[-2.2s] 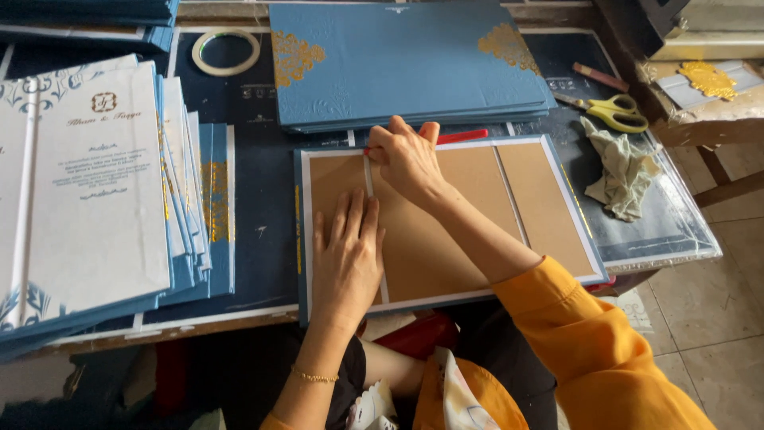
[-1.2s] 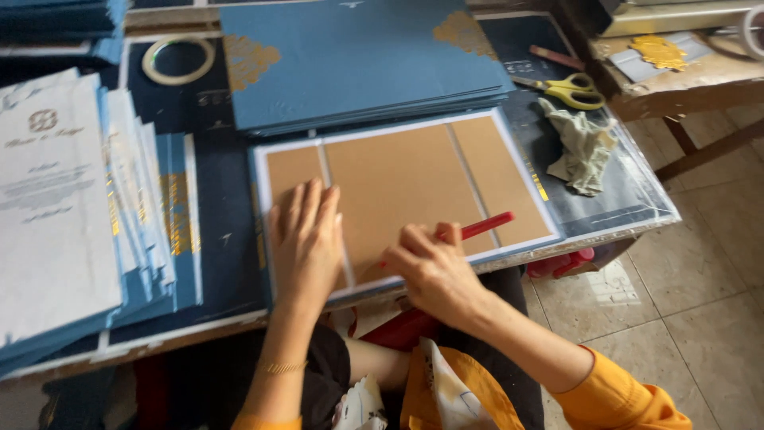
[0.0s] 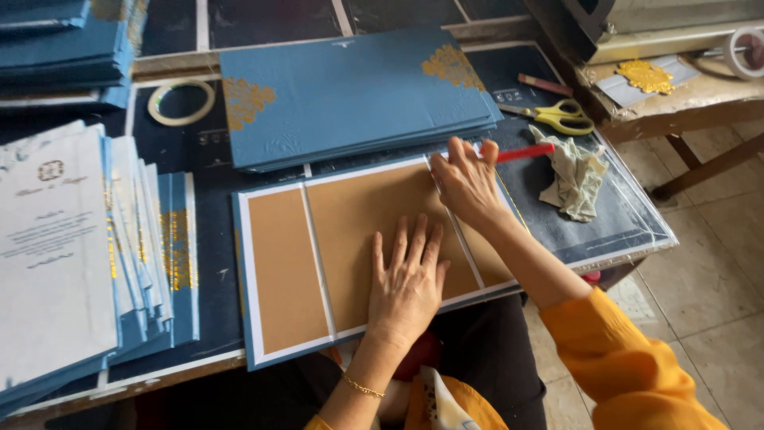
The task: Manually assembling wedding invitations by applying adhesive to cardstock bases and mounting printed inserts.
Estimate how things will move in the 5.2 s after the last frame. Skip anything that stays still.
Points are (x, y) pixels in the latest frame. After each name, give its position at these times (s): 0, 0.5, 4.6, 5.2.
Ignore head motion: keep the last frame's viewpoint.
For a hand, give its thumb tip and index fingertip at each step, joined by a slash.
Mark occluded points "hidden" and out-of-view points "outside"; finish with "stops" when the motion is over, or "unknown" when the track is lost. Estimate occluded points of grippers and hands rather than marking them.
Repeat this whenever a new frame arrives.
red plastic creasing tool: (499, 156) (568, 286) hidden (535, 219)
blue cover with brown panels: (380, 251) (389, 232) stops
left hand: (447, 263)/(439, 227) (446, 264)/(437, 225) outside (323, 411)/(318, 376)
right hand: (436, 176)/(440, 169) (494, 284)/(487, 290) (473, 163)/(474, 168) (464, 190)/(473, 189)

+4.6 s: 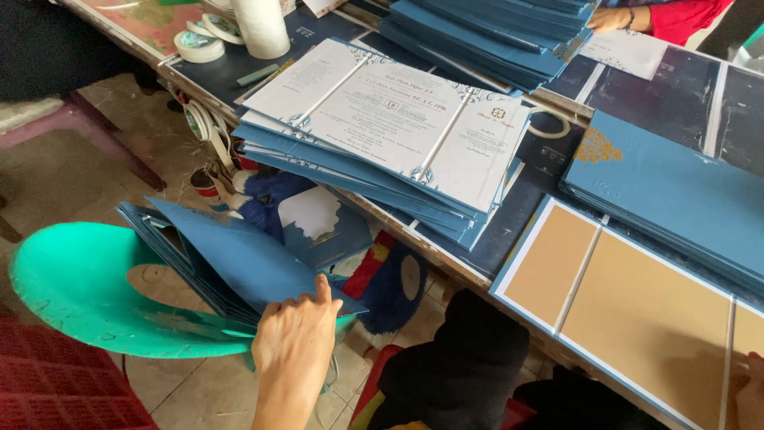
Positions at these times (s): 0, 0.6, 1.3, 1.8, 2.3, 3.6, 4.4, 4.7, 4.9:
blue cover with gold ornaments: (680, 197) (680, 197) (680, 197) (680, 197) (680, 197) (680, 197) (700, 191) (711, 196) (715, 197)
left hand: (336, 305)/(319, 278) (536, 369)/(560, 344) (635, 283)/(650, 260) (654, 233)/(668, 224) (656, 269)/(673, 238) (618, 174)/(618, 150) (639, 194)/(630, 155) (651, 200)/(635, 158) (654, 218)/(644, 164)
right hand: (756, 349)/(749, 355) outside outside outside outside outside outside stops

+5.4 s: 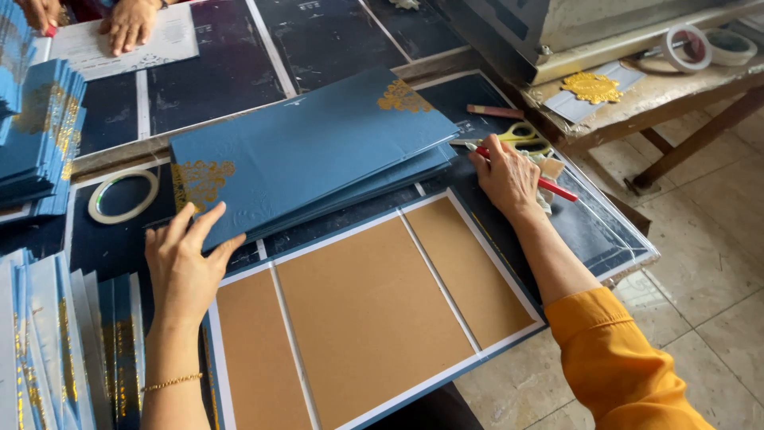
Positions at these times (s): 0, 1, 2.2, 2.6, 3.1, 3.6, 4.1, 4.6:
blue cover with gold ornaments: (313, 147) (315, 156) hidden (264, 105) (340, 209) (270, 142) (322, 189) (339, 110)
left hand: (244, 236)/(222, 204) (226, 262)/(231, 231) unknown

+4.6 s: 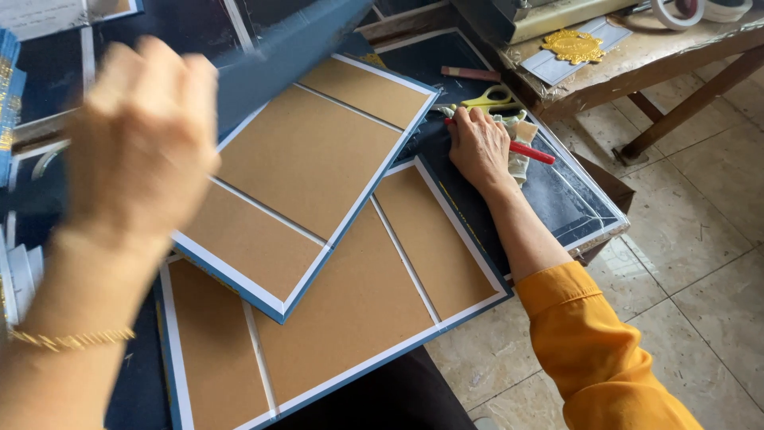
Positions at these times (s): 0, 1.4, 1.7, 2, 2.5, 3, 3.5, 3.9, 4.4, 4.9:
red plastic creasing tool: (510, 145) (512, 150) (510, 224) (527, 235) (563, 258) (396, 224) (402, 254) (406, 255) (392, 235) (392, 246)
blue cover with gold ornaments: (269, 60) hidden hidden (151, 277) (328, 353) (308, 348) (294, 360) stops
right hand: (451, 125)/(459, 124) (452, 130)/(459, 123) (474, 177)/(475, 168) (440, 178)/(433, 163) (496, 230)/(478, 219) (332, 233)/(327, 233) (342, 260)/(333, 260) (345, 260)/(338, 263) (332, 250)/(330, 252) (337, 259)/(329, 263)

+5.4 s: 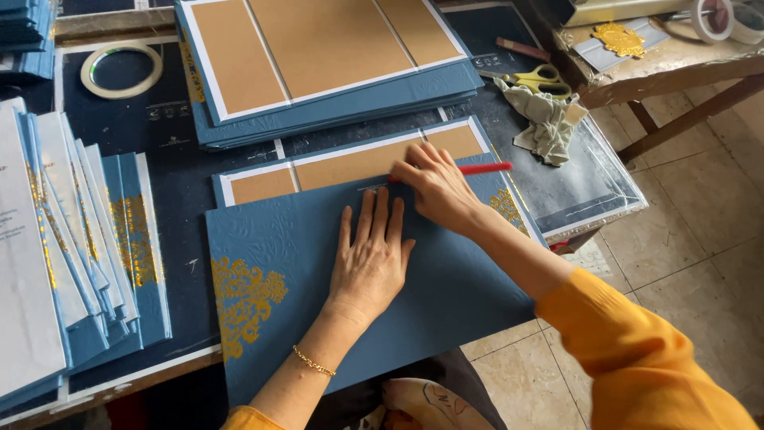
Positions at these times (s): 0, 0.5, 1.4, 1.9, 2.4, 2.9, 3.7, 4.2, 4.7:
red plastic creasing tool: (462, 171) (453, 163) (479, 175) (472, 166) (476, 169) (544, 316) (534, 382) (620, 320) (570, 291)
blue cover with gold ornaments: (376, 275) (376, 275) (376, 275) (376, 275) (376, 275) (387, 278) (405, 299) (409, 115) (431, 215)
left hand: (413, 242)/(399, 202) (413, 242)/(400, 203) (415, 240)/(402, 201) (414, 242)/(402, 201) (415, 242)/(403, 202) (411, 240)/(386, 178) (343, 245)/(318, 226) (402, 226)/(407, 247) (371, 249)/(349, 211)
right hand: (404, 178)/(392, 177) (395, 171)/(380, 169) (418, 181)/(413, 180) (413, 168)/(400, 165) (414, 176)/(412, 178) (504, 318)/(467, 313) (469, 365)/(451, 355) (567, 285)/(552, 280) (575, 293)/(561, 268)

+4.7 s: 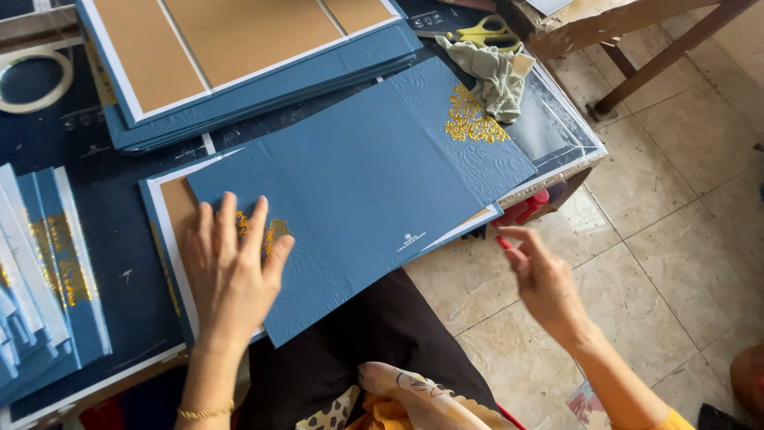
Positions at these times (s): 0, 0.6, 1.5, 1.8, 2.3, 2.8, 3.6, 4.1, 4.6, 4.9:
red plastic creasing tool: (513, 254) (469, 309) (457, 327) (485, 312) (495, 310) (519, 297) (452, 334) (472, 324) (468, 322) (478, 313)
left hand: (287, 239)/(264, 201) (360, 292)/(337, 222) (353, 298)/(335, 234) (348, 298)/(333, 236) (336, 284)/(336, 235) (338, 286)/(341, 234) (340, 282)/(333, 234) stops
right hand: (519, 255)/(503, 232) (431, 290)/(407, 243) (409, 305)/(388, 260) (435, 283)/(415, 238) (447, 279)/(427, 239) (476, 266)/(460, 223) (396, 317)/(367, 279) (417, 304)/(388, 260) (409, 304)/(386, 261) (428, 282)/(415, 237)

